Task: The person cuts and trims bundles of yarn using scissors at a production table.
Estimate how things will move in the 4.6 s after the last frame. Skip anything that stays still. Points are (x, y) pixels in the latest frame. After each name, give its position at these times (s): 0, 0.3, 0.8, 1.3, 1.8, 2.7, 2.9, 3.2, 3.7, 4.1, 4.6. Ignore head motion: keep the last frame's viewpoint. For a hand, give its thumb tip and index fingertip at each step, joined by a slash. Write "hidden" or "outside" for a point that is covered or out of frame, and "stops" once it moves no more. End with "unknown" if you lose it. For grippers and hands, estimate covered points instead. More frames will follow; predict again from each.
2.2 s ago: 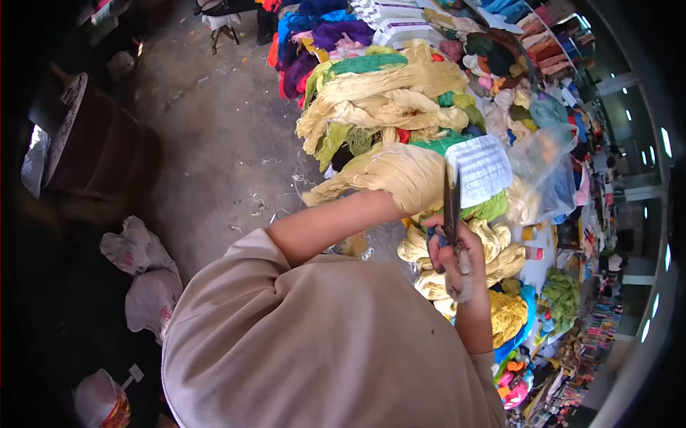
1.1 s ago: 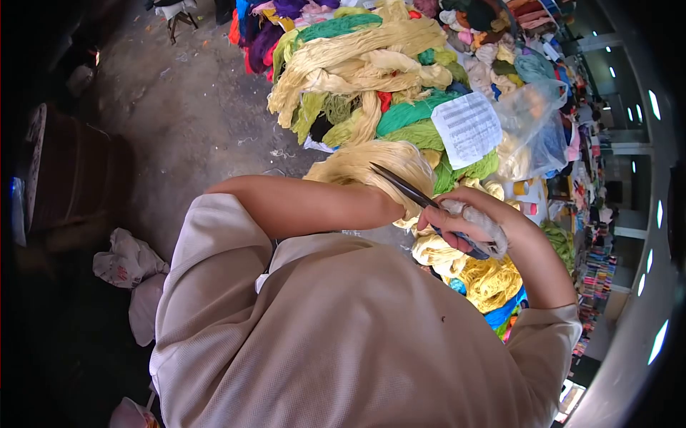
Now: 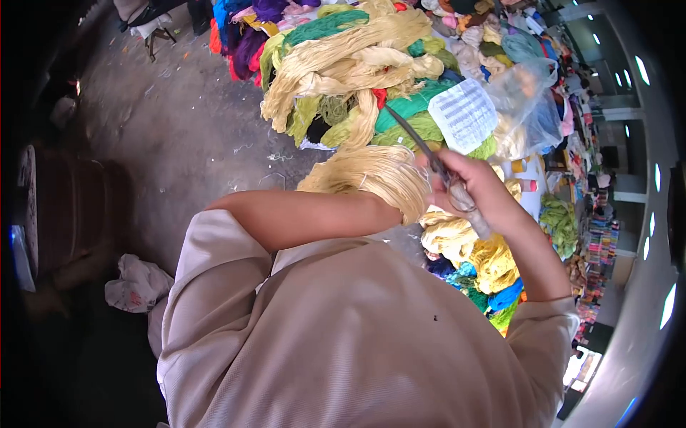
large metal scissors: (437, 166) (408, 139) (429, 217) (411, 236) (456, 201) (428, 109) (403, 116) (442, 142) (470, 231) (554, 290) (540, 316)
pale yellow yarn skein: (381, 174) (386, 198) (359, 157) (366, 147) (411, 172) outside (430, 30) (428, 57) (392, 82) stops
pale yellow yarn skein: hidden hidden (482, 218) (482, 218) (482, 218) (482, 218) (482, 218) (482, 218) (491, 215) (525, 270) (517, 221)
left hand: (403, 220)/(413, 206) (391, 233)/(400, 223) (346, 103)/(395, 118) (344, 78)/(391, 72) (418, 115)/(451, 112) outside (434, 2)/outside (415, 45)/(422, 33) (469, 121)/(474, 113) (510, 248)/(512, 250) (555, 202)/(558, 176)
right hand: (425, 195)/(422, 171) (412, 149)/(399, 133) (402, 213)/(414, 194) (410, 247)/(407, 233) (435, 221)/(458, 176) (413, 100)/(421, 95) (394, 104)/(408, 104) (434, 133)/(451, 133) (473, 230)/(478, 231) (550, 284)/(555, 278) (545, 305)/(543, 298)

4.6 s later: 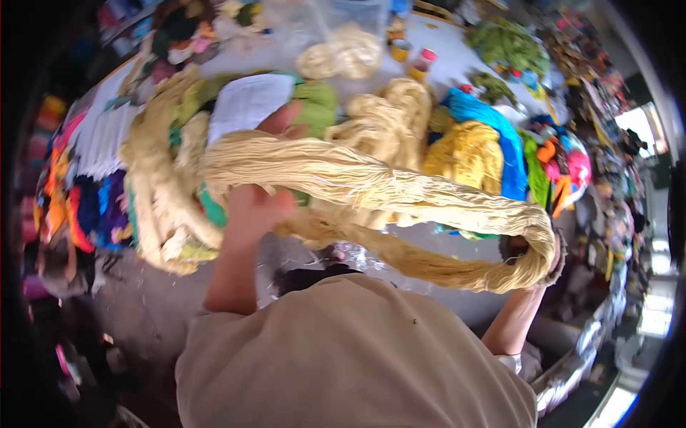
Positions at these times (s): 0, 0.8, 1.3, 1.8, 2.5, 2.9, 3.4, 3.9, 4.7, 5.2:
large metal scissors: (541, 251) (146, 388) (165, 367) (168, 395) (171, 400) (167, 404) (168, 400) (169, 394) (174, 387) (159, 392)
pale yellow yarn skein: (375, 184) (159, 394) (157, 396) (134, 392) (145, 417) (145, 413) (143, 410) (145, 407) (141, 397) (150, 387)
left hand: (292, 196)/(294, 112) (129, 409)/(122, 387) (132, 406)/(124, 388) (117, 406)/(112, 395) (127, 427)/(138, 424) (133, 423)/(145, 417) (144, 423)/(154, 415) (140, 414)/(152, 408) (123, 404)/(129, 401) (149, 401)/(132, 377)
right hand: (539, 230)/(531, 217) (149, 400)/(131, 382) (170, 383)/(158, 365) (171, 405)/(169, 397) (181, 413)/(174, 403) (173, 418)/(179, 407) (171, 412)/(179, 405) (174, 405)/(187, 403) (167, 388)/(182, 396) (180, 416)/(145, 383)

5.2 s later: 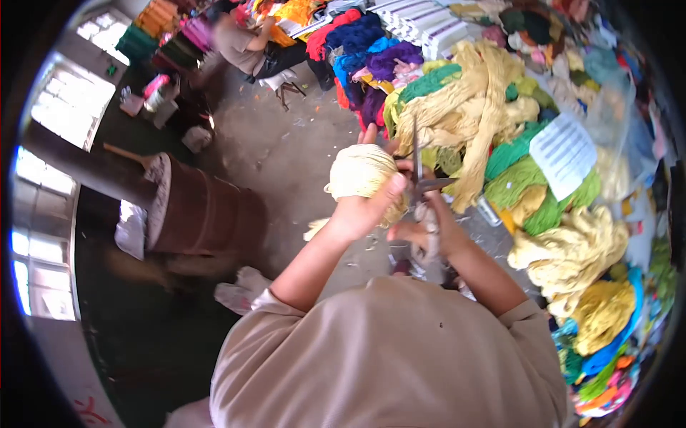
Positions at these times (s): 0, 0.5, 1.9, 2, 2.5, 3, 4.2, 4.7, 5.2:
large metal scissors: (417, 190) (463, 212) (405, 227) (404, 225) (405, 223) (392, 188) (405, 219) (411, 234) (444, 203)
pale yellow yarn skein: (361, 173) (337, 168) (348, 180) (348, 180) (350, 178) (362, 180) (324, 199) (340, 210) (382, 191)
left hand: (400, 179)/(393, 141) (256, 171)/(299, 119) (293, 149)/(333, 128) (296, 150)/(337, 130) (299, 149)/(338, 129) (320, 146)/(367, 139) (262, 160)/(308, 178) (277, 150)/(310, 181) (430, 236)/(429, 168)
right hand: (384, 234)/(404, 165) (456, 197)/(451, 175) (411, 226)/(396, 234) (410, 226)/(395, 233) (411, 225)/(397, 232) (397, 197)/(379, 168) (380, 229)/(380, 199) (390, 237)/(386, 214) (409, 236)/(433, 163)

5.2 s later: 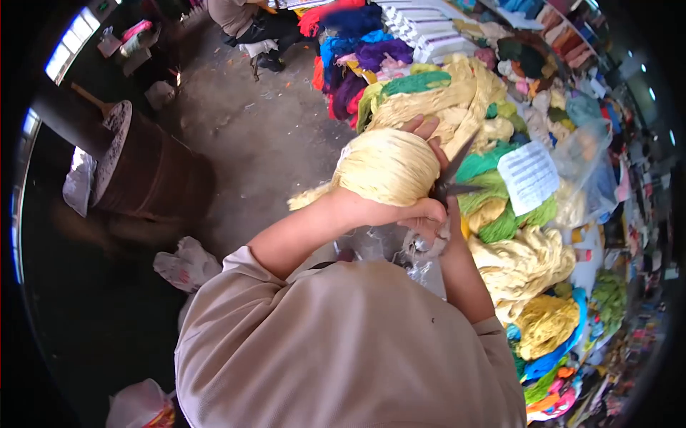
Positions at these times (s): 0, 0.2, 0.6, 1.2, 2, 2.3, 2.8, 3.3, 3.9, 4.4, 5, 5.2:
large metal scissors: (443, 190) (475, 183) (421, 207) (375, 224) (382, 226) (381, 221) (388, 199) (457, 224) (410, 220) (374, 218) (368, 210) (385, 206)
pale yellow yarn skein: (386, 168) (369, 161) (323, 162) (313, 154) (322, 155) (328, 161) (346, 172) (353, 158) (320, 150) (294, 168) (307, 168) (313, 170)
left hand: (430, 218)/(437, 155) (380, 203)/(385, 135) (254, 110)/(322, 83) (273, 113)/(312, 114) (282, 114)/(322, 116) (290, 117)/(329, 122) (306, 120)/(346, 129) (397, 181)/(403, 149) (270, 108)/(314, 96) (266, 108)/(264, 166) (277, 112)/(279, 161) (281, 115)/(288, 153)
right hand: (406, 216)/(436, 152) (436, 214)/(449, 152) (414, 208)/(406, 182) (369, 249)/(360, 228) (376, 247)/(369, 226) (375, 239)/(367, 222) (383, 200)/(374, 183) (428, 233)/(450, 199) (393, 228)/(395, 190) (376, 230)/(360, 220) (368, 224)/(354, 215) (373, 222)/(362, 208)

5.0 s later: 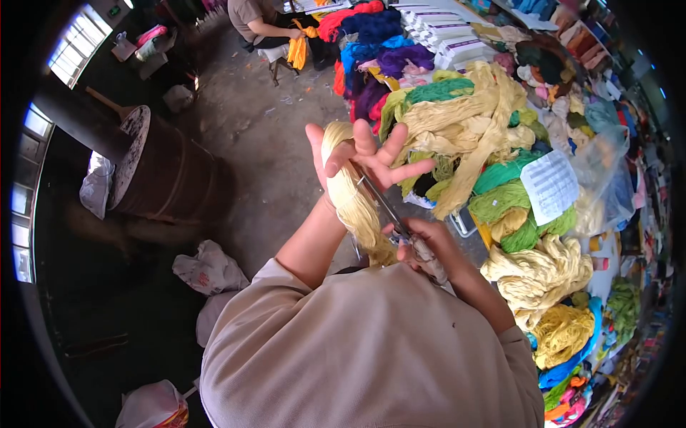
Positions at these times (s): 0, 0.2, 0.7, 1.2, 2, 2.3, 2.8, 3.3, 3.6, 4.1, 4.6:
large metal scissors: (401, 228) (418, 225) (450, 229) (467, 202) (440, 233) (436, 241) (434, 238) (452, 226) (406, 215) (417, 181) (441, 171)
pale yellow yarn skein: (346, 190) (351, 192) (358, 166) (380, 185) (357, 201) (347, 206) (347, 208) (364, 206) (367, 202) (379, 217) (392, 221)
left hand: (313, 131)/(318, 184) (316, 133)/(327, 175) (373, 138)/(409, 139) (441, 249)/(462, 154) (412, 200)/(417, 192) (402, 204)/(408, 195) (403, 220)/(408, 211) (403, 216)/(419, 207) (417, 240)/(413, 227) (406, 266)/(409, 252) (373, 247)/(401, 250)
right hand: (401, 242)/(387, 233) (406, 241)/(395, 226) (446, 231)/(442, 223) (455, 201)/(460, 167) (440, 235)/(427, 237) (441, 242)/(425, 247) (441, 244)/(425, 249) (433, 239)/(431, 201) (416, 216)/(396, 195) (402, 208)/(398, 175) (444, 182)/(442, 164)

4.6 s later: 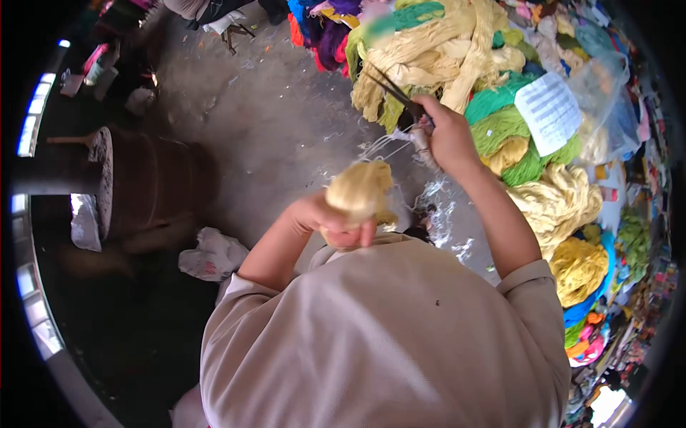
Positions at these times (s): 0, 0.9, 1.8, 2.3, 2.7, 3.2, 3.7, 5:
large metal scissors: (416, 111) (383, 210) (359, 256) (387, 140) (345, 225) (417, 171) (426, 142) (483, 195)
pale yellow yarn skein: (359, 190) (185, 257) (161, 320) (175, 335) (165, 298) (162, 222) (308, 187) (331, 166)
left hand: (340, 231)/(379, 221) outside outside (112, 409)/outside (104, 386)/(140, 412) (126, 366)/(157, 397) (348, 188)/(353, 179) (315, 159)/(329, 169)
right hand: (422, 124)/(415, 103) (381, 232)/(361, 211) (371, 291)/(340, 259) (348, 209)/(317, 135) (349, 299)/(290, 259) (417, 172)/(411, 168) (389, 172)/(392, 115) (481, 195)/(481, 187)

